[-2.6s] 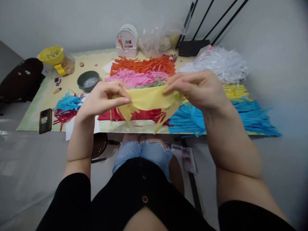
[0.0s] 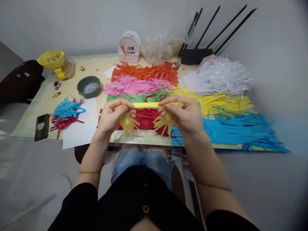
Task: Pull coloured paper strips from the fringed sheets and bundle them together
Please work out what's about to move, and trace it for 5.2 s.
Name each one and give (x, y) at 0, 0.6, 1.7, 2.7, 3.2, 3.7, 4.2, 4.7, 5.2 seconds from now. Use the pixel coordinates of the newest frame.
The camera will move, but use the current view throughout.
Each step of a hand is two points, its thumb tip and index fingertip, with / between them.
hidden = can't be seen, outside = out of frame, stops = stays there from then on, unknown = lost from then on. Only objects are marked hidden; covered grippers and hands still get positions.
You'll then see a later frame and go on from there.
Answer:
yellow fringed paper sheet: (146, 105) (147, 107) (137, 120) (100, 125) (84, 126) (92, 125) (97, 125) (111, 129) (122, 132)
left hand: (132, 107)/(131, 109) (138, 109)/(136, 109) (133, 123)/(133, 126) (85, 118)/(88, 116) (60, 111)/(69, 115) (76, 106)/(78, 109) (96, 116)/(97, 118) (110, 119)/(109, 119) (122, 120)/(117, 120)
right hand: (161, 104)/(159, 105) (160, 108)/(159, 107) (146, 123)/(137, 128) (79, 119)/(85, 118) (95, 88)/(95, 88) (83, 96)/(82, 96) (96, 115)/(97, 116) (111, 117)/(112, 117) (117, 119)/(119, 118)

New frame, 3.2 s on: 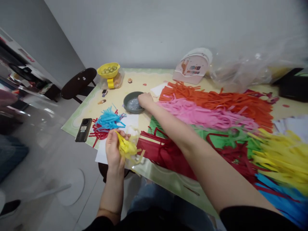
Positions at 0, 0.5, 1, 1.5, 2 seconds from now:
yellow fringed paper sheet: (127, 147) (132, 145) (141, 151) (157, 163) (174, 177)
left hand: (115, 131)/(118, 133) (128, 126)/(126, 127) (153, 150)/(152, 151) (179, 168)/(170, 160) (205, 183)/(183, 168)
right hand: (141, 100)/(140, 100) (133, 112)/(132, 111) (155, 151)/(153, 150) (175, 161)/(173, 159) (200, 182)/(191, 169)

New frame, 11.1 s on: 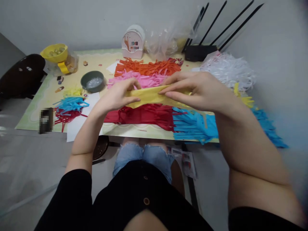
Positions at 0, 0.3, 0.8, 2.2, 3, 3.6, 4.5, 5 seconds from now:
yellow fringed paper sheet: (149, 96) (152, 96) (151, 95) (159, 98) (161, 98) (159, 100) (155, 110) (142, 104)
left hand: (139, 101)/(134, 95) (140, 99)/(132, 99) (140, 95)/(130, 97) (152, 102)/(141, 100) (147, 100)/(146, 102) (150, 101)/(143, 102) (151, 113)/(152, 111) (140, 105)/(140, 102)
right hand: (163, 97)/(159, 99) (159, 96)/(166, 94) (158, 97)/(166, 94) (171, 99)/(171, 95) (178, 95)/(173, 98) (170, 100)/(173, 100) (166, 114)/(158, 119) (141, 106)/(141, 110)

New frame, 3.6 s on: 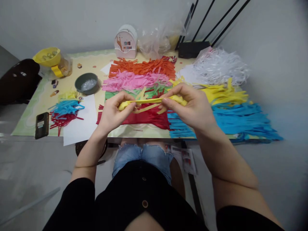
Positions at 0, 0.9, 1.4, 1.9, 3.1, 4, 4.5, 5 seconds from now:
yellow fringed paper sheet: (149, 101) (146, 111) (134, 106) (121, 111) (86, 114) (98, 107) (108, 108) (118, 114)
left hand: (138, 103)/(133, 104) (142, 114)/(144, 112) (131, 107)/(131, 104) (113, 103)/(118, 102) (76, 104)/(82, 108) (100, 97)/(101, 100) (112, 102)/(112, 104) (117, 102)/(118, 106)
right hand: (158, 101)/(162, 100) (156, 115)/(149, 120) (130, 108)/(133, 111) (108, 104)/(113, 102) (90, 87)/(88, 87) (97, 98)/(103, 97) (109, 103)/(114, 104) (113, 101)/(119, 102)

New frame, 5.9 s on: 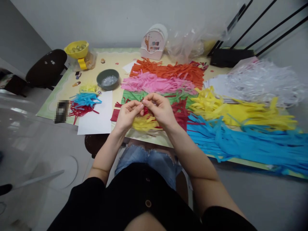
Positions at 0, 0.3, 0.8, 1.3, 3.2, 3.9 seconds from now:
yellow fringed paper sheet: (144, 121) (143, 117) (145, 109) (146, 111) hidden (90, 84)
left hand: (147, 104)/(142, 109) (149, 101)/(144, 106) (152, 98)/(149, 102) (149, 101)/(148, 105) unknown
right hand: (143, 98)/(145, 102) (152, 100)/(156, 96) (154, 94)/(157, 95) (151, 98)/(150, 97) (168, 100)/(165, 100) (170, 115)/(172, 109)

